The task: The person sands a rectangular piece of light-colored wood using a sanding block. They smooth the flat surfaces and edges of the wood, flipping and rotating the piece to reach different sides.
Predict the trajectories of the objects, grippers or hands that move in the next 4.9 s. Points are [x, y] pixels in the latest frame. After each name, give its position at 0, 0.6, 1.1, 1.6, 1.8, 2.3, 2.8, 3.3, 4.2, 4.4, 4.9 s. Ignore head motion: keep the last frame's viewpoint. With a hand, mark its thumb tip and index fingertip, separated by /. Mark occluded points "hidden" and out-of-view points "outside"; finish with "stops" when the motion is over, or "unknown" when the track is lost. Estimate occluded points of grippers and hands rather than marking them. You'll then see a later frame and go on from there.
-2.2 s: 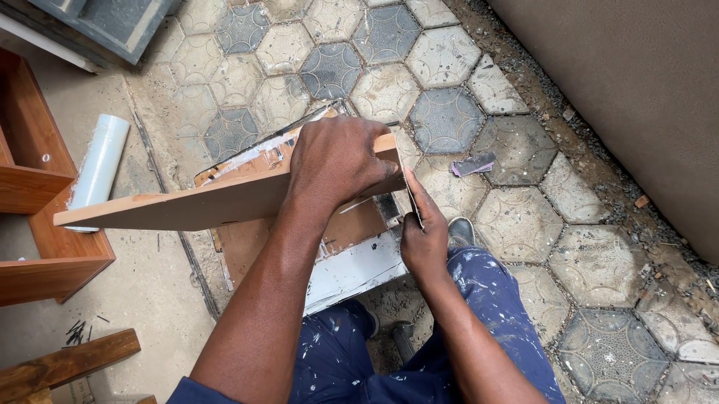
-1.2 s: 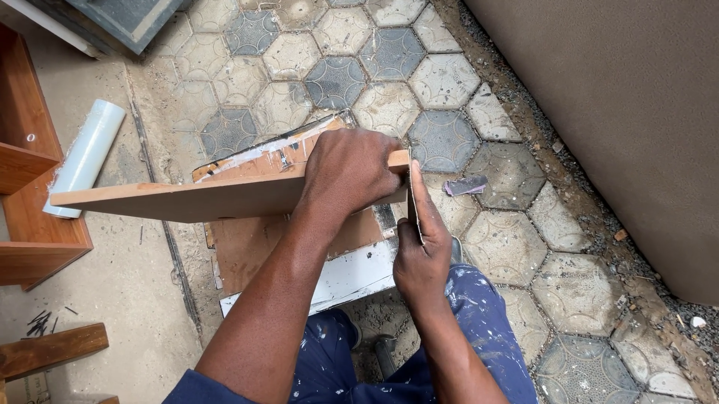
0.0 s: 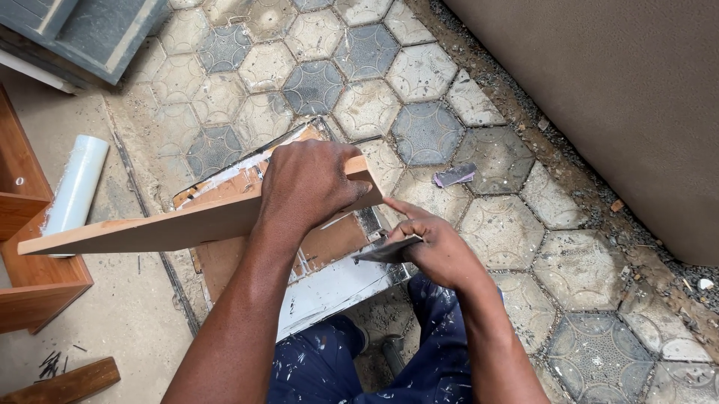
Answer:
light wooden board: [213, 221] [215, 230] [219, 232] [212, 236] [214, 236] [212, 234] [213, 232] [210, 234] [222, 234] [214, 231] [215, 226]
folded sandpaper with teal backing: [389, 249] [345, 263] [357, 253] [342, 274] [349, 260] [392, 239] [382, 205] [378, 207] [390, 223] [376, 202] [377, 205]
left hand: [367, 181]/[359, 162] [369, 193]/[361, 173] [374, 194]/[360, 175] [367, 195]/[362, 174] [368, 196]/[363, 175] [373, 196]/[361, 177] [366, 193]/[362, 169] [361, 191]/[361, 169] [374, 190]/[364, 169] [362, 185]/[362, 164] [374, 182]/[354, 163]
right hand: [394, 249]/[380, 245] [365, 262]/[347, 259] [371, 255]/[366, 240] [361, 271]/[345, 266] [362, 261]/[352, 256] [406, 248]/[397, 236] [381, 225]/[378, 179] [379, 222]/[374, 175] [392, 228]/[388, 193] [373, 213]/[372, 170] [375, 214]/[377, 172]

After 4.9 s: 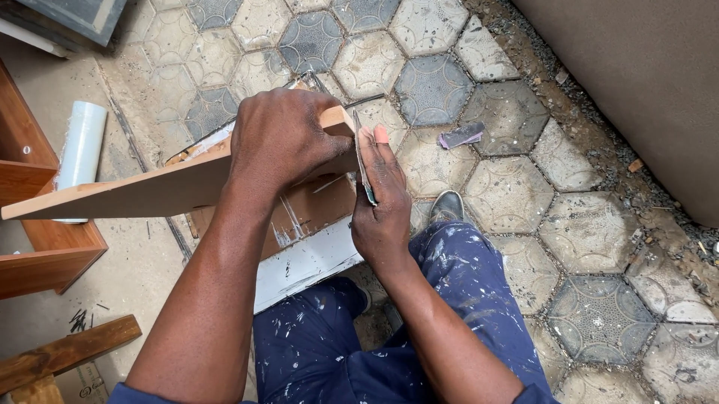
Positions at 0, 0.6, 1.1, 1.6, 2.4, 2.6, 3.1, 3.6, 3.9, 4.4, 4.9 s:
folded sandpaper with teal backing: [364, 163] [382, 174] [385, 168] [380, 165] [387, 167] [385, 172] [360, 155] [364, 157] [358, 151] [363, 159] [389, 163]
right hand: [363, 173]/[363, 126] [386, 189]/[381, 152] [379, 169]/[375, 163] [380, 166]/[378, 173] [386, 171]/[380, 162] [382, 173]/[379, 161] [352, 160]/[349, 140] [356, 161]/[357, 123] [355, 156]/[352, 115] [356, 161]/[357, 124] [385, 168]/[392, 140]

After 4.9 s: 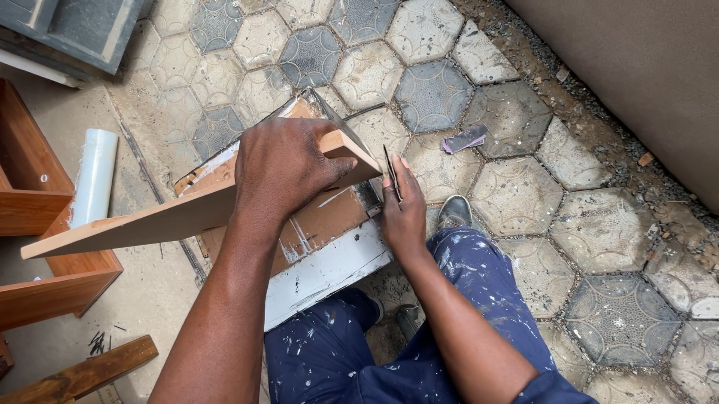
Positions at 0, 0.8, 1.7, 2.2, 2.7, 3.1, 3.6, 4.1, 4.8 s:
light wooden board: [204, 209] [199, 213] [197, 215] [198, 214] [202, 213] [195, 210] [193, 210] [192, 209] [196, 223]
folded sandpaper with teal backing: [392, 174] [380, 185] [370, 179] [365, 177] [398, 175] [352, 174] [343, 155] [358, 175] [361, 180]
left hand: [360, 158]/[338, 140] [355, 157]/[346, 144] [352, 160]/[347, 146] [346, 154]/[339, 139] [355, 155]/[337, 141] [347, 150]/[337, 137] [342, 143]/[331, 138] [344, 150]/[341, 140] [346, 162]/[339, 150]
right hand: [388, 180]/[394, 151] [379, 189]/[373, 155] [366, 185]/[362, 146] [359, 182]/[359, 143] [396, 182]/[399, 154] [350, 190]/[351, 142] [323, 192]/[322, 135] [356, 185]/[357, 143] [353, 190]/[356, 151]

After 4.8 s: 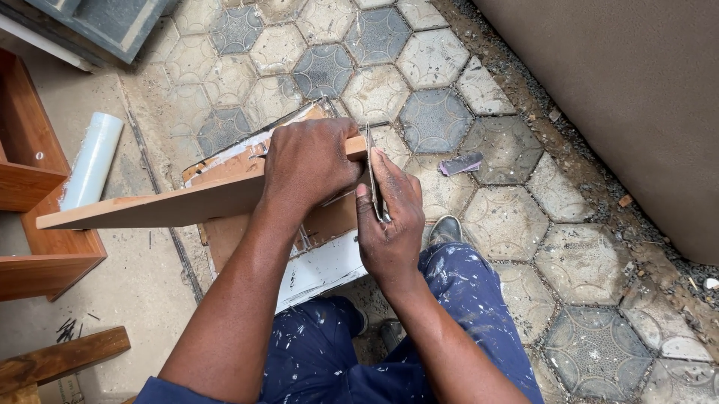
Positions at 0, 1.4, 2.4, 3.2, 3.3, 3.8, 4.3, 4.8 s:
light wooden board: [213, 199] [253, 210] [271, 207] stops
folded sandpaper with teal backing: [373, 174] [394, 204] [373, 167] [382, 199] [394, 228] [364, 138] [371, 145] [389, 217]
gray worn sandpaper with white specks: hidden [325, 175] [294, 155] [303, 156] [302, 156] [309, 160] [306, 165] [308, 166]
left hand: [359, 157]/[353, 146] [345, 229]/[344, 197] [341, 189]/[317, 172] [338, 187]/[325, 176] [341, 186]/[326, 176] [345, 186]/[332, 180] [339, 185]/[330, 172] [338, 186]/[330, 171]
right hand: [364, 183]/[372, 146] [388, 212]/[384, 182] [337, 183]/[354, 144] [359, 216]/[374, 175] [372, 250]/[385, 207] [339, 148]/[358, 113] [349, 155]/[367, 118] [360, 240]/[370, 199]

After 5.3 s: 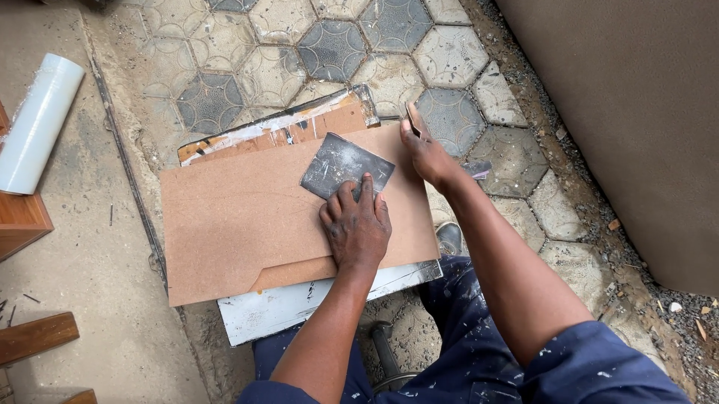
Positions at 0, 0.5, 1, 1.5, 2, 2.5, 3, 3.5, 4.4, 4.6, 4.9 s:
light wooden board: [297, 213] [296, 208] [297, 216] [294, 219] [297, 221] [301, 215] [328, 234] [343, 216] [315, 285] [299, 282] [291, 272]
folded sandpaper with teal backing: [411, 121] [425, 231] [380, 257] [380, 259] [380, 261] [333, 258] [380, 280] [410, 266] [367, 342] [412, 355] [444, 327]
gray worn sandpaper with white specks: [347, 171] [336, 204] [283, 250] [218, 334] [255, 337] stops
left hand: [379, 196]/[368, 178] [378, 221]/[354, 213] [324, 250]/[271, 244] [240, 317]/[240, 317] [269, 295]/[287, 313] [209, 265]/[195, 274] [236, 315]/[249, 315] [284, 311]/[297, 322] [341, 284]/[353, 272] [320, 262]/[343, 247] [378, 253]/[385, 234]
right hand: [396, 121]/[407, 99] [408, 246]/[417, 202] [351, 280]/[345, 240] [345, 282]/[344, 242] [345, 281]/[347, 241] [302, 289]/[298, 244] [380, 248]/[386, 244] [417, 247]/[435, 237] [341, 285]/[347, 301] [416, 288]/[396, 318] [480, 302]/[479, 303]

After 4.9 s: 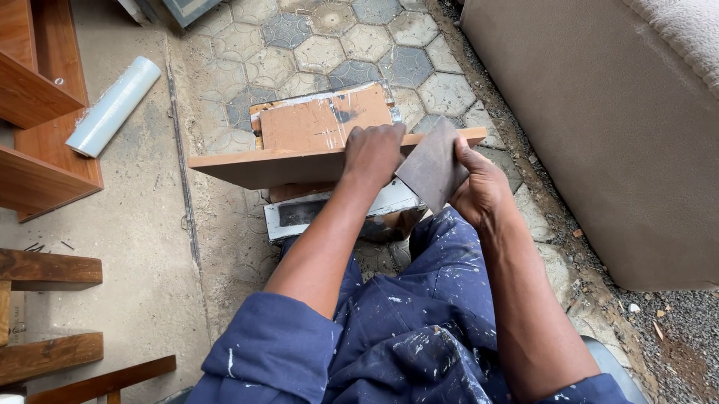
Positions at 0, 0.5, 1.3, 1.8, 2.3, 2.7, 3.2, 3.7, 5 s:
folded sandpaper with teal backing: [434, 166] [469, 146] [494, 143] [424, 172] [454, 170] [462, 131] [395, 118] [378, 121] [426, 124]
left hand: [394, 149]/[398, 140] [389, 148]/[384, 146] [390, 148]/[381, 150] [388, 150]/[381, 157] [391, 151]/[385, 158] [396, 153]/[403, 136] [410, 130]/[384, 90] [384, 98]/[389, 120] [409, 127]/[404, 122]
right hand: [454, 139]/[454, 151] [449, 180]/[436, 137] [495, 123]/[508, 110] [404, 142]/[432, 151] [436, 145]/[458, 154] [455, 131]/[471, 126] [386, 127]/[391, 112] [370, 118]/[369, 121] [418, 121]/[451, 87]

